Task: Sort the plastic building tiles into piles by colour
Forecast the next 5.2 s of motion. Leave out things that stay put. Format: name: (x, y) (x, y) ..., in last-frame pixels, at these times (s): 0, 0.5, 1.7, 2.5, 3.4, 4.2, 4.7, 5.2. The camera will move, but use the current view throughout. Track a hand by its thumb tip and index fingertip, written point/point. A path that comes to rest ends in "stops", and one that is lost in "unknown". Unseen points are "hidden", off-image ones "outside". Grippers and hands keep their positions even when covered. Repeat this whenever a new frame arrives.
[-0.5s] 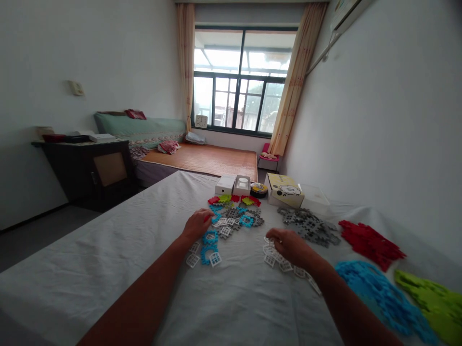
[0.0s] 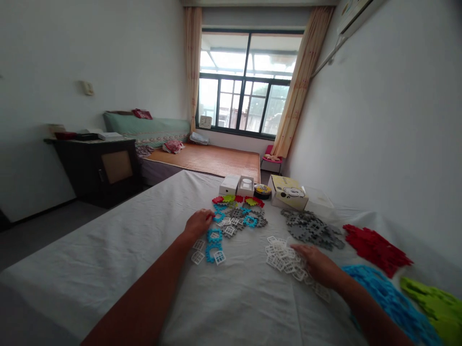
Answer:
right hand: (313, 265)/(290, 247) (238, 228)/(232, 223) (278, 242)/(272, 241) (264, 243)/(256, 233) (252, 230)/(245, 227) (230, 233)/(232, 224) (241, 226)/(235, 224) (290, 245)/(286, 243)

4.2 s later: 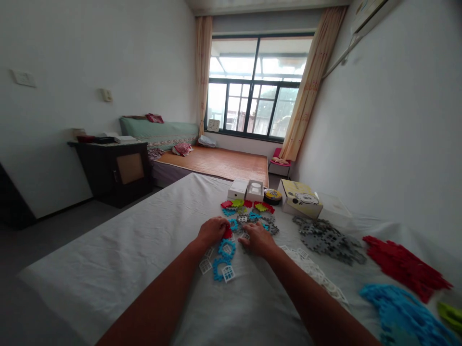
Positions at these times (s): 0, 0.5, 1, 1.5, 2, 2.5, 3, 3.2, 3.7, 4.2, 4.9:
blue frame tile: (227, 249) (227, 249) (227, 249) (227, 249) (234, 244) (239, 239) (244, 236) stops
red tile: (227, 232) (226, 231) (226, 231) (226, 232) (228, 232) (220, 222) (223, 226) stops
left hand: (224, 226)/(230, 226) (225, 226)/(230, 226) (224, 225)/(230, 226) (218, 223)/(226, 220) (228, 229)/(228, 223) (214, 221)/(217, 215) (217, 223)/(221, 219) (219, 223)/(222, 220) (218, 223)/(222, 220) (218, 223)/(223, 221) (219, 224)/(225, 223)
right hand: (240, 240)/(242, 229) (251, 233)/(245, 230) (306, 257)/(301, 254) (251, 246)/(247, 248) (242, 240)/(243, 238) (233, 240)/(226, 239) (236, 238)/(233, 239) (280, 239)/(275, 238) (231, 254)/(225, 252) (260, 238)/(255, 237) (223, 283)/(211, 283)

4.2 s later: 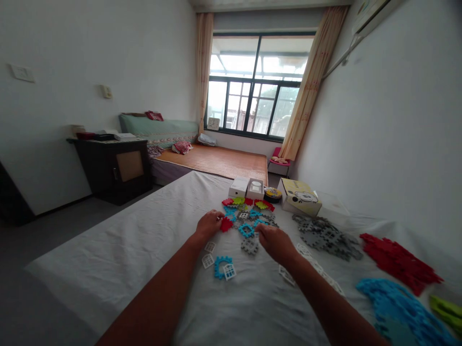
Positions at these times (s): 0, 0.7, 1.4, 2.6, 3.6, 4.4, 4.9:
white lattice tile: (208, 260) (208, 260) (208, 260) (221, 253) hidden hidden hidden
blue frame tile: (261, 225) (261, 225) (261, 225) (261, 225) (261, 225) (258, 227) (238, 233)
left hand: (220, 220)/(224, 218) (221, 222)/(226, 220) (218, 221)/(225, 219) (219, 221)/(225, 219) (219, 222)/(225, 220) (228, 223)/(234, 222) (228, 223)/(234, 223)
right hand: (261, 235)/(256, 234) (226, 277)/(214, 277) (233, 261)/(227, 251) (220, 259)/(217, 247) (258, 256)/(263, 252) (266, 230)/(257, 223) (264, 221)/(261, 218)

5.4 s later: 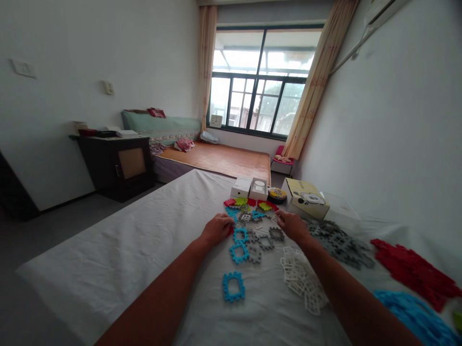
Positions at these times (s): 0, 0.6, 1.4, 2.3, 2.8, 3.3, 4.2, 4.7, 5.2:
grey tile: (254, 255) (254, 255) (254, 255) (254, 255) (254, 255) (254, 255) (254, 255) (255, 250) (266, 245)
grey frame tile: (276, 234) (276, 234) (276, 234) (276, 234) (288, 223) hidden hidden hidden hidden
right hand: (280, 220)/(276, 218) (257, 227)/(262, 228) (261, 227)/(261, 227) (295, 243)/(291, 239) (294, 230)/(291, 231) (292, 231)/(286, 226) (300, 227)/(296, 219) (262, 263)/(259, 257) (276, 253)/(272, 247)

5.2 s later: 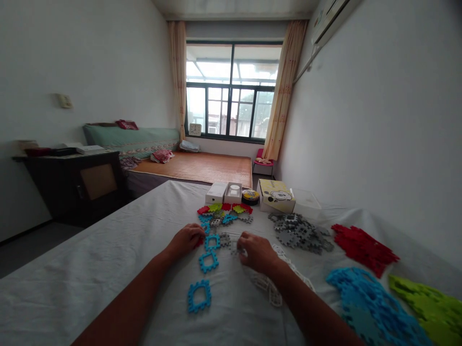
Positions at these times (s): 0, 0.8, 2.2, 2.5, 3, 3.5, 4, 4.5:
blue frame tile: (212, 243) (212, 243) (212, 243) (212, 243) (212, 243) (224, 250) (300, 245) hidden
blue frame tile: (205, 223) (205, 223) (205, 223) (205, 223) (205, 224) (219, 237) stops
red tile: (200, 241) hidden (200, 240) (199, 240) (202, 246) (206, 252) stops
grey tile: (224, 240) (224, 241) (260, 239) (259, 236) (272, 221) hidden hidden hidden
left hand: (198, 236)/(206, 237) (198, 237)/(206, 238) (198, 236)/(206, 238) (198, 236)/(206, 238) (200, 237)/(208, 239) (205, 241)/(214, 241) (205, 239)/(211, 242) (210, 242)/(216, 237)
right hand: (244, 254)/(240, 250) (230, 252)/(220, 244) (264, 232)/(263, 231) (258, 240)/(261, 227) (275, 218)/(272, 214) (227, 261)/(225, 255) (306, 246)/(305, 241) (319, 259)/(315, 257)

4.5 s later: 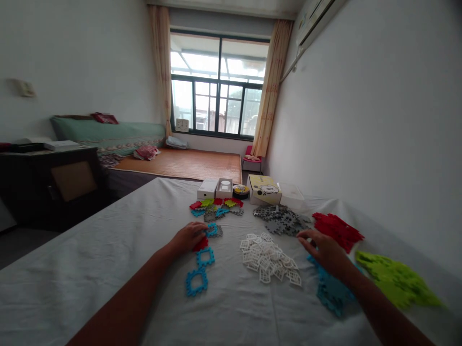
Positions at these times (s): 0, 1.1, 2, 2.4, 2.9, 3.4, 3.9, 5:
blue frame tile: (196, 282) (196, 282) (196, 282) (196, 282) (196, 282) (193, 292) (323, 258) hidden
blue frame tile: (205, 258) (205, 258) (199, 255) (230, 262) hidden hidden hidden hidden
blue frame tile: (212, 230) (309, 242) hidden hidden hidden hidden hidden hidden
right hand: (301, 240)/(297, 240) (309, 248)/(311, 237) (197, 260)/(203, 243) (234, 269)/(226, 249) (296, 251)/(296, 239) (197, 309)/(180, 290) (321, 264)/(322, 249) (232, 228)/(229, 231)

